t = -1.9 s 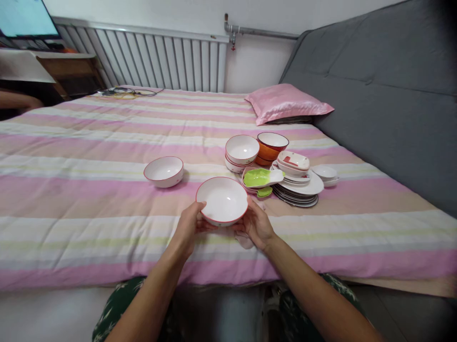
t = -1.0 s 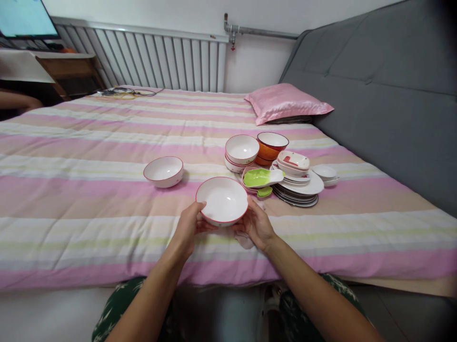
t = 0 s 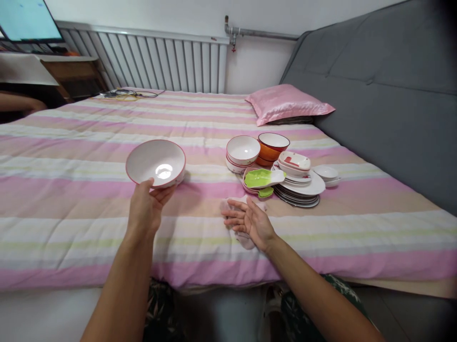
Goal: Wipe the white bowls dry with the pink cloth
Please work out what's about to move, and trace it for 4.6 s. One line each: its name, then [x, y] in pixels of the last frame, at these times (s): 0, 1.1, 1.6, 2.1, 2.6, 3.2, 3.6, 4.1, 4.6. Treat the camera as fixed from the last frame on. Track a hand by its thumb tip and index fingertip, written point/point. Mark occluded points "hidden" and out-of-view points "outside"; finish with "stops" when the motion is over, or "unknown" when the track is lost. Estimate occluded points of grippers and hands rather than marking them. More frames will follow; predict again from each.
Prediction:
right hand: [245, 198]/[229, 203] [245, 198]/[228, 204] [243, 199]/[228, 205] [232, 202]/[230, 204] [229, 201]/[226, 199] [230, 200]/[229, 202] [230, 200]/[229, 204] [245, 167]/[244, 154] [237, 160]/[238, 153]

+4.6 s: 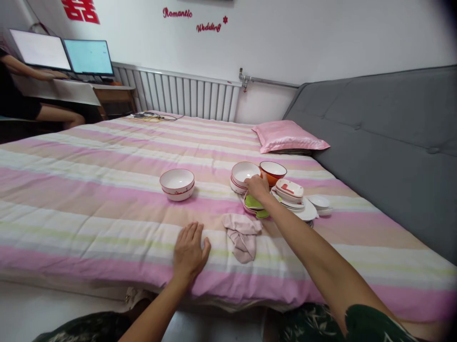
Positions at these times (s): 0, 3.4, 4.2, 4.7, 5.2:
small white bowl with red rim: [245, 173] [220, 197] [218, 186] [223, 188] [220, 182]
pink cloth: [242, 236] [242, 236] [242, 236] [240, 225] [224, 177]
left hand: [205, 238]/[203, 225] [206, 238]/[204, 225] [222, 184]/[220, 190] [220, 182]/[219, 182] [217, 179]/[218, 180]
right hand: [243, 182]/[244, 176] [243, 213]/[250, 201] [214, 198]/[214, 200] [243, 222]/[240, 219] [226, 183]/[223, 181]

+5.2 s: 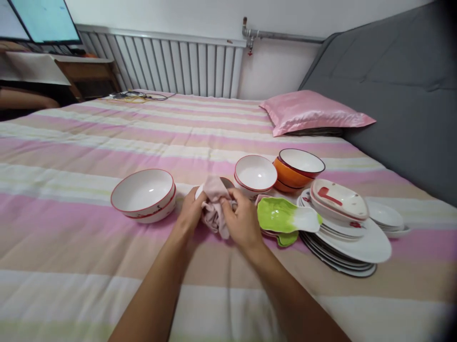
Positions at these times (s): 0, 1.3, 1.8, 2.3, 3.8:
pink cloth: [216, 205] [226, 194] [229, 204] [231, 204] [225, 205]
right hand: [224, 197]/[219, 193] [243, 182]/[247, 176] [201, 245]/[195, 209] [206, 240]/[202, 216] [222, 227]/[201, 214]

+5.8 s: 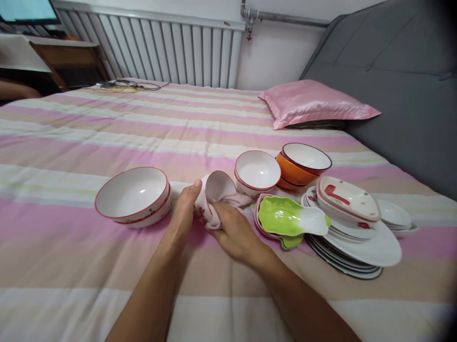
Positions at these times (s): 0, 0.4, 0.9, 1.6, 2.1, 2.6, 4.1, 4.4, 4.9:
small white bowl with red rim: [216, 192] [213, 197] [213, 199] [209, 201] [211, 200] [216, 186] hidden [211, 193] [208, 196]
pink cloth: [225, 208] [223, 213] [225, 213] [239, 198] [242, 192] [200, 215] [214, 229] [216, 262] [228, 267]
left hand: [201, 181]/[207, 199] [191, 179]/[199, 186] [197, 181]/[202, 188] [206, 187]/[203, 188] [206, 185]/[203, 189] [184, 176]/[199, 182] unknown
right hand: [211, 226]/[205, 220] [203, 219]/[202, 200] [202, 233]/[205, 207] [243, 183]/[242, 174] [258, 176]/[252, 164] [212, 209]/[203, 201] [233, 257]/[223, 271] [253, 331]/outside outside

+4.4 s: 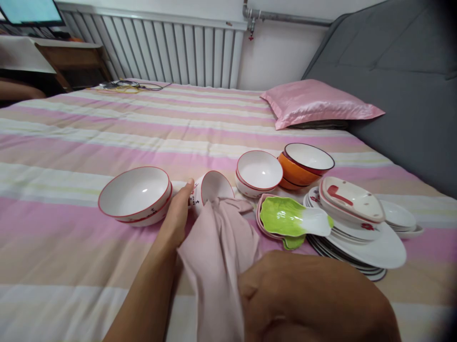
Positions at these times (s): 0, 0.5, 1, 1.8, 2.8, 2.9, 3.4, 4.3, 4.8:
small white bowl with red rim: [213, 193] [210, 196] [206, 195] [204, 195] [197, 193] stops
pink cloth: [218, 261] [230, 266] [235, 264] [228, 261] [240, 254] [241, 254] [247, 249] [238, 247] [239, 249]
left hand: [195, 180]/[206, 191] [195, 180]/[198, 183] [207, 192]/[186, 176] [203, 191]/[197, 175] [201, 232]/[228, 223] [200, 230]/[227, 222] [219, 211]/[227, 208] [225, 195]/[236, 212] [232, 203]/[236, 225]
right hand: [256, 331]/outside outside [265, 234]/[258, 244] [250, 258]/[240, 269] [247, 232]/[246, 224] [255, 234]/[245, 225] [257, 237]/[242, 230] [245, 211]/[230, 220] [233, 211]/[229, 209]

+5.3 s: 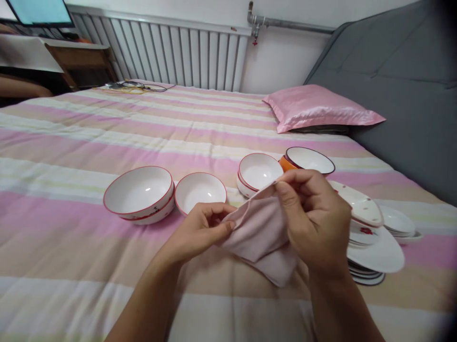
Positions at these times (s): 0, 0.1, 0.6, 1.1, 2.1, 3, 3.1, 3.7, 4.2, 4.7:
pink cloth: [261, 232] [266, 228] [225, 233] [241, 241] [244, 247] [215, 223] [213, 223] [231, 200] [234, 221] [231, 218]
left hand: [242, 224]/[244, 226] [236, 223]/[234, 230] [143, 227]/[165, 227] [189, 183]/[213, 177] [248, 239]/[244, 211] [204, 194]/[215, 188] [201, 191]/[214, 186] [224, 216]/[217, 182] [222, 218]/[217, 227] [206, 194]/[196, 175]
right hand: [283, 184]/[278, 184] [299, 179]/[294, 178] [313, 182]/[308, 180] [315, 183]/[309, 185] [277, 171]/[276, 177] [244, 185]/[230, 200] [240, 193]/[229, 205] [257, 195]/[253, 175] [265, 196]/[285, 210] [264, 195]/[263, 183]

